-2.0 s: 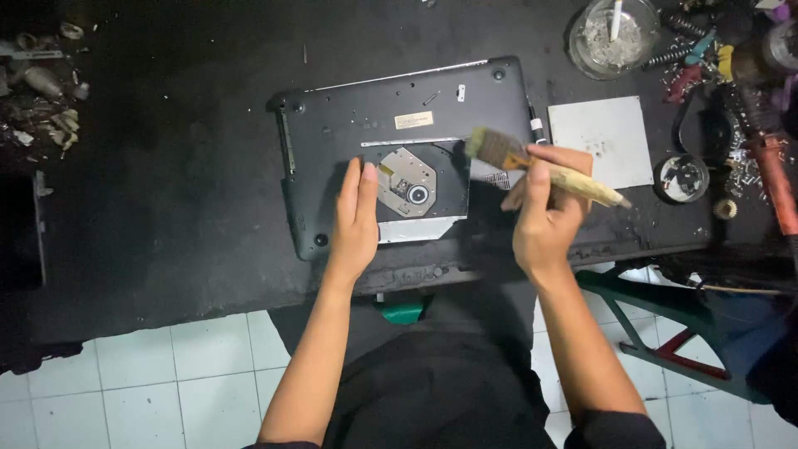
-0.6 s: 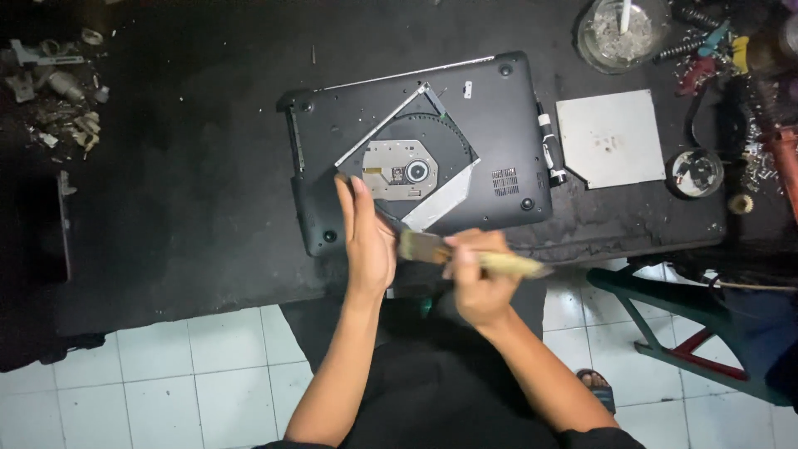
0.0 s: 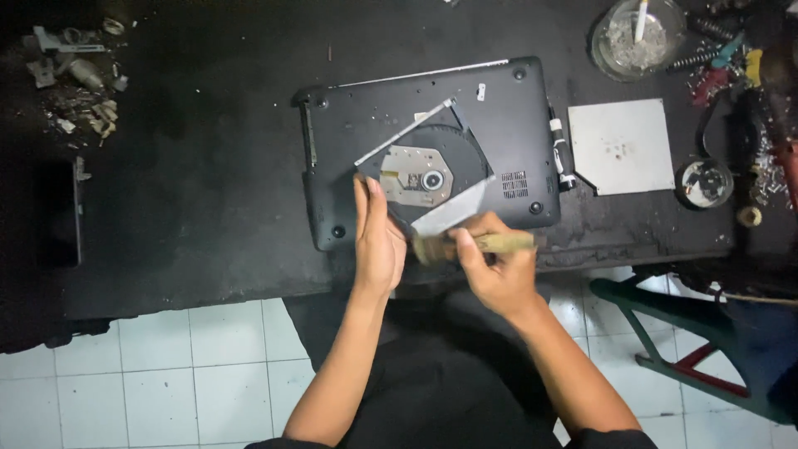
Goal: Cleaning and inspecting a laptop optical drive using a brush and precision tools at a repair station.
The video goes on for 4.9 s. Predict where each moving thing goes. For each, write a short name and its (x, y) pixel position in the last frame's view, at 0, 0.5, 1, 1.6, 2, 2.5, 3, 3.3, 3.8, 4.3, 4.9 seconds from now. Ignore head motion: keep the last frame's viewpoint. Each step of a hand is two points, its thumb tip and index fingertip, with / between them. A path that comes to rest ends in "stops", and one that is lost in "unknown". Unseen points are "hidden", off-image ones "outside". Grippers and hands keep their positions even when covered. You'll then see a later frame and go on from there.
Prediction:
laptop optical drive: (425, 172) (440, 180) (432, 182) (415, 197) (412, 197) (424, 203) (429, 212) (406, 194) (409, 176) (412, 178) (383, 212)
wooden-handled paintbrush: (474, 244) (451, 202) (452, 209) (532, 174) (531, 193) (518, 197) (521, 192) (527, 204) (517, 237) (471, 262) (601, 61)
left hand: (374, 181)/(360, 162) (385, 199)/(400, 159) (383, 200)/(408, 158) (355, 209)/(367, 172) (357, 173)/(355, 158) (371, 179)/(375, 166) (366, 183)/(365, 175) (358, 184)/(355, 181) (345, 194)/(359, 153) (348, 191)/(366, 153) (371, 206)/(327, 178)
right hand: (459, 230)/(453, 240) (423, 194)/(429, 183) (421, 186)/(443, 187) (511, 156)/(507, 162) (507, 179)/(501, 179) (500, 180)/(496, 184) (500, 174)/(496, 172) (503, 184)/(503, 202) (504, 216)/(492, 232) (454, 242)/(467, 278) (590, 74)/(616, 70)

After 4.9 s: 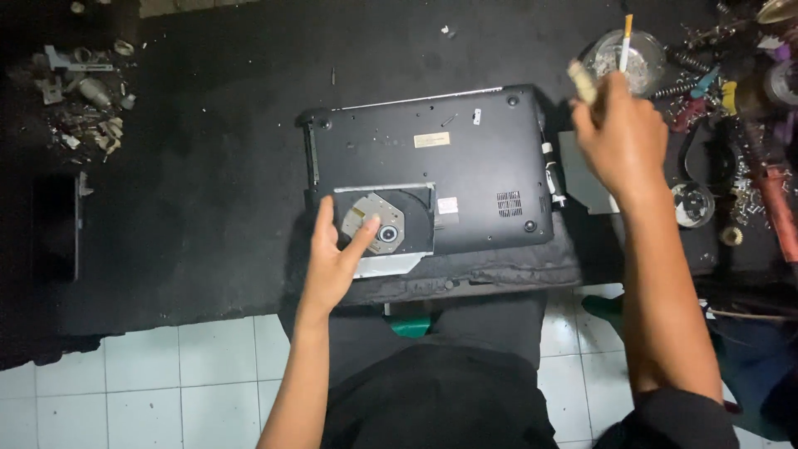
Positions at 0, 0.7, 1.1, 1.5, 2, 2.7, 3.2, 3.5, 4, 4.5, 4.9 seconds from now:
laptop optical drive: (384, 229) (392, 236) (391, 239) (391, 237) (399, 225) (397, 195) stops
wooden-handled paintbrush: (589, 95) (569, 111) (581, 130) (581, 130) (581, 130) (581, 130) (581, 130) (581, 130) (581, 130) (578, 126) (615, 134)
silver metal drive cover plate: (596, 172) (596, 172) (608, 173) (619, 196) (636, 213) (480, 232) (421, 250) (431, 246) (426, 251) (419, 250) (408, 240)
small black part: hidden hidden hidden hidden hidden (474, 221) (415, 247) (429, 245) hidden hidden hidden
left hand: (372, 224)/(329, 196) (381, 229)/(365, 203) (380, 228)/(357, 200) (381, 228)/(365, 202) (382, 224)/(350, 180) (370, 226)/(389, 192) (415, 280)/(403, 232) (431, 288)/(414, 240) (424, 287)/(409, 242) (416, 282)/(403, 241) (381, 247)/(385, 223)
right hand: (578, 103)/(602, 100) (578, 129)/(620, 103) (569, 186)/(611, 131) (594, 175)/(645, 165) (626, 187)/(673, 180) (460, 273)/(457, 273) (598, 122)/(619, 117) (451, 271)/(458, 231) (552, 164)/(554, 156) (577, 124)/(607, 138) (615, 135)/(626, 121)

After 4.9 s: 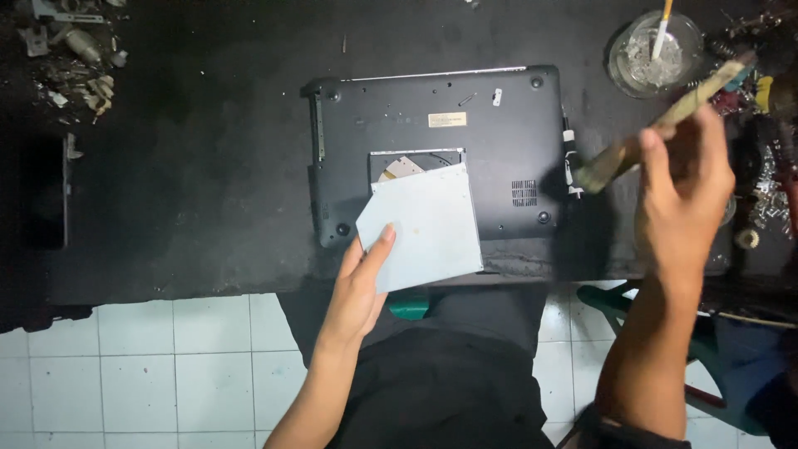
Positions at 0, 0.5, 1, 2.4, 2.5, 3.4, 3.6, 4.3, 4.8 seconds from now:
wooden-handled paintbrush: (661, 127) (533, 235) (475, 230) (498, 255) (486, 269) (477, 232) (495, 215) (592, 204) (648, 155)
silver metal drive cover plate: (420, 228) (430, 216) (454, 225) (389, 182) (387, 182) (440, 199) (440, 203) (428, 217) (349, 256)
left hand: (389, 233)/(392, 206) (407, 221)/(413, 202) (434, 242)/(447, 225) (347, 202)/(370, 172) (346, 202)/(368, 169) (454, 264)/(424, 191) (454, 261)/(417, 187) (429, 274)/(398, 209) (314, 255)/(317, 219)
right hand: (650, 127)/(664, 112) (490, 236)/(508, 234) (448, 223)/(456, 232) (473, 232)/(481, 243) (462, 247)/(468, 255) (444, 213)/(456, 204) (468, 195)/(479, 189) (574, 176)/(580, 183) (629, 144)/(653, 160)

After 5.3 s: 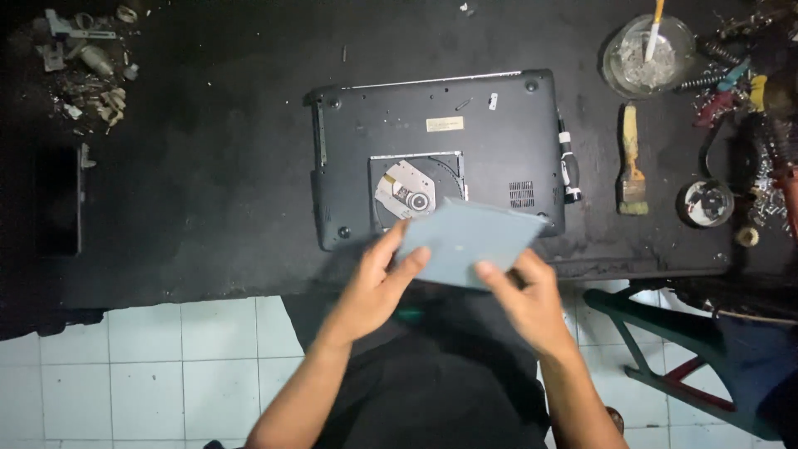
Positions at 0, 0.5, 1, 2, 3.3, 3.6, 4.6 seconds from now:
laptop optical drive: (416, 195) (423, 201) (405, 212) (409, 219) (415, 227) (403, 234) (420, 246)
silver metal drive cover plate: (468, 246) (561, 235) (558, 224) (567, 200) (505, 224) (481, 267) (512, 232)
left hand: (432, 250)/(434, 216) (411, 218)/(395, 159) (394, 211)/(365, 184) (394, 237)/(376, 198) (375, 233)/(389, 215) (377, 234)/(388, 219) (380, 243)/(367, 218)
right hand: (476, 268)/(480, 263) (584, 251)/(566, 241) (578, 256)/(585, 241) (512, 302)/(593, 220) (547, 249)/(596, 284) (513, 251)/(517, 252) (529, 183)/(541, 151)

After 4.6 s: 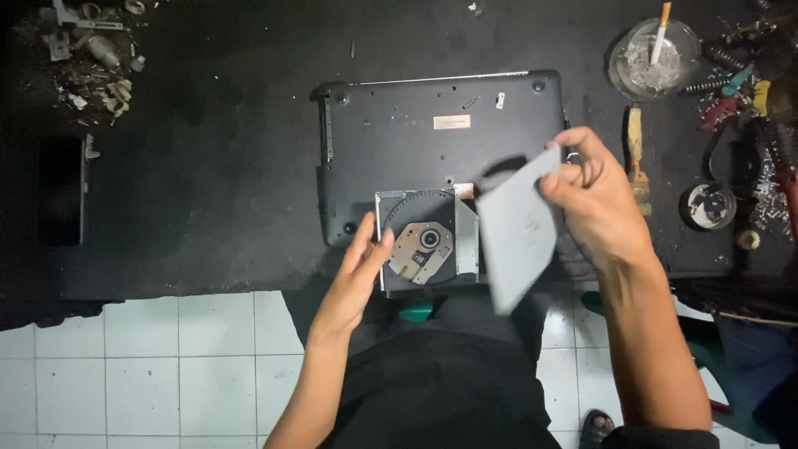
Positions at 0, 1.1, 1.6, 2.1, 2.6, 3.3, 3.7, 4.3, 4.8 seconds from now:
laptop optical drive: (426, 242) (439, 238) (441, 237) (454, 245) (460, 253) (470, 266) (472, 268) (460, 262) (462, 266)
silver metal drive cover plate: (521, 229) (446, 247) (445, 246) (457, 255) (465, 271) (474, 276) (476, 278) (465, 271) (467, 275)
left hand: (388, 238)/(374, 214) (426, 230)/(411, 197) (413, 253)/(393, 211) (427, 271)/(421, 237) (398, 266)/(421, 236) (412, 284)/(445, 251) (412, 290)/(444, 257) (416, 288)/(428, 250) (417, 298)/(426, 262)
right hand: (539, 181)/(552, 149) (441, 189)/(452, 181) (480, 243)/(511, 222) (500, 247)/(520, 237) (517, 257)/(528, 240) (521, 257)/(534, 239) (520, 257)/(531, 239) (510, 255)/(529, 246) (517, 257)/(535, 250)

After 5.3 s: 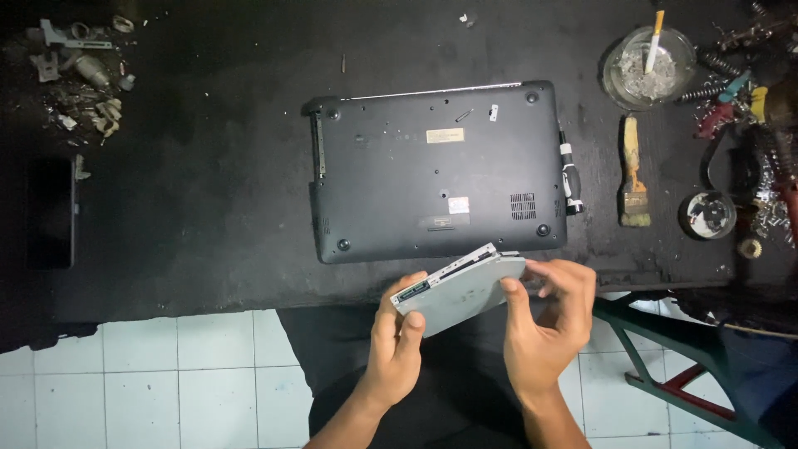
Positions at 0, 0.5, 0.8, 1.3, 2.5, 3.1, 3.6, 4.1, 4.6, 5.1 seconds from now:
laptop optical drive: (458, 286) (448, 282) (454, 291) (453, 295) (413, 306) (414, 316) (460, 251) (485, 281) (493, 307) (494, 315)
silver metal drive cover plate: (463, 296) (452, 293) (459, 300) (457, 303) (416, 318) (416, 324) (462, 252) (488, 284) (496, 311) (496, 319)
left hand: (417, 319)/(421, 279) (390, 308)/(407, 268) (392, 306)/(424, 273) (390, 309)/(421, 275) (350, 308)/(370, 284) (362, 324)/(379, 302) (439, 329)/(419, 271) (446, 329)/(456, 281) (431, 355)/(477, 305) (425, 355)/(466, 314)
right hand: (510, 273)/(527, 265) (504, 283)/(518, 267) (513, 281)/(522, 260) (508, 288)/(523, 270) (493, 331)/(483, 311) (501, 329)/(491, 324) (493, 270)/(475, 256) (495, 333)/(533, 293) (464, 328)/(460, 336) (457, 334)/(451, 354)

